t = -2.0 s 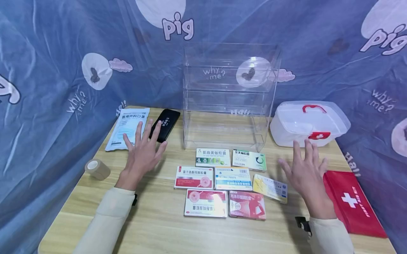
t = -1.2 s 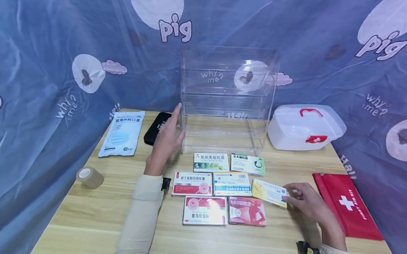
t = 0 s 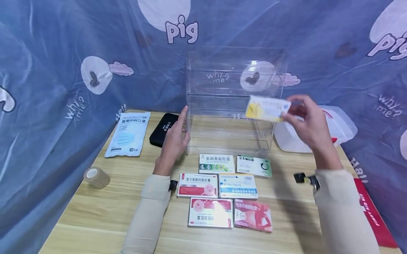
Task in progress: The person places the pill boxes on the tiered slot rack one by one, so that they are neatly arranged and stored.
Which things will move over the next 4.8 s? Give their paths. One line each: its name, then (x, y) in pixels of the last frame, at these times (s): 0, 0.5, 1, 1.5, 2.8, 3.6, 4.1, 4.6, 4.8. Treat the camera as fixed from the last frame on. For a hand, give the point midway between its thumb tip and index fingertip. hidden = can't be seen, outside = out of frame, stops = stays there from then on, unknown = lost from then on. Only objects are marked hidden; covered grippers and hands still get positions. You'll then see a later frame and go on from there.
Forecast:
yellow and white pill box: (268, 109) (246, 47) (217, 58) (207, 58) stops
white pill box with green circular arrow: (254, 166) (254, 166) (254, 166) (254, 166) (254, 166) (258, 169) (263, 163) (278, 88) (275, 59)
right hand: (291, 109) (269, 40) (238, 49) (228, 50) (278, 172) (275, 170) (285, 162) (302, 89) (301, 56)

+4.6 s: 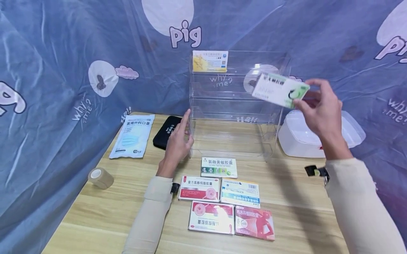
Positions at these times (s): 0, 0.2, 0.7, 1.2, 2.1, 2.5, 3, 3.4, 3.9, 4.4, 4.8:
white pill box with green circular arrow: (280, 91) (277, 62) (268, 46) (259, 59) (249, 61) stops
blue and white pill box: (240, 193) (240, 193) (240, 193) (240, 193) (240, 193) (240, 193) (240, 193) (239, 194) (243, 193) (250, 179) (253, 129)
right hand: (306, 92) (304, 59) (296, 34) (285, 46) (271, 54) (275, 74) (256, 183) (254, 196) (259, 194) (268, 174) (274, 127)

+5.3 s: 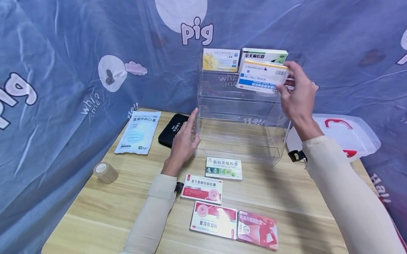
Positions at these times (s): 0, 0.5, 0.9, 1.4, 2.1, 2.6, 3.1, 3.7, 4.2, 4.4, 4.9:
blue and white pill box: (262, 77) (252, 84) (237, 83) (225, 83) (221, 83) stops
red pill box with figure picture: (258, 230) (258, 230) (258, 230) (258, 230) (258, 230) (258, 230) (258, 230) (264, 213) (275, 145) (280, 110) (272, 75)
right hand: (286, 73) (275, 79) (261, 78) (248, 78) (249, 87) (264, 184) (275, 231) (282, 212) (297, 144) (304, 108) (299, 68)

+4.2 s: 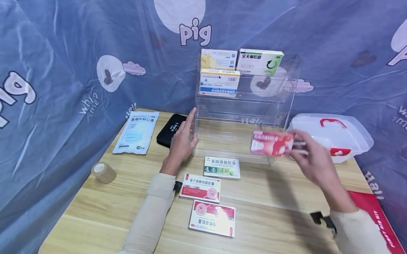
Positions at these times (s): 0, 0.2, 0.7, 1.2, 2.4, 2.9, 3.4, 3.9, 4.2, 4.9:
red pill box with figure picture: (272, 144) (276, 109) (269, 76) (257, 86) stops
red and white pill box: (212, 218) (212, 218) (212, 218) (212, 218) (212, 218) (224, 221) (238, 219) (244, 171) (251, 119) (236, 108)
right hand: (293, 143) (299, 107) (294, 68) (279, 79) (229, 213) (240, 221) (256, 216) (266, 168) (274, 121) (259, 104)

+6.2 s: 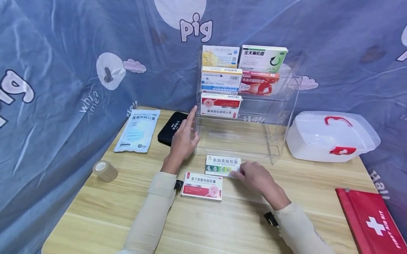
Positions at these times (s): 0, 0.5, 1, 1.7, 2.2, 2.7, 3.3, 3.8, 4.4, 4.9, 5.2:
white pill box with green picture strip: (223, 166) (224, 166) (246, 173) (253, 170) (272, 101) (263, 105) (258, 108) stops
red and white pill box: (202, 186) (202, 186) (202, 186) (202, 186) (202, 186) (202, 186) (202, 186) (202, 186) (202, 186) (210, 188) (230, 176)
right hand: (242, 177) (247, 180) (266, 175) (275, 168) (300, 100) (290, 99) (288, 104) (284, 104) (229, 171) (226, 190) (248, 175)

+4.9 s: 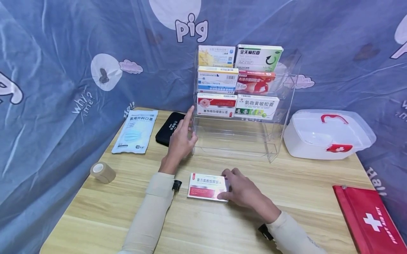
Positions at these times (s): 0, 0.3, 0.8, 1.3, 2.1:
red and white pill box: (208, 187) (228, 175) (249, 123) (241, 125) (214, 126)
right hand: (224, 188) (246, 173) (271, 126) (262, 123) (235, 122)

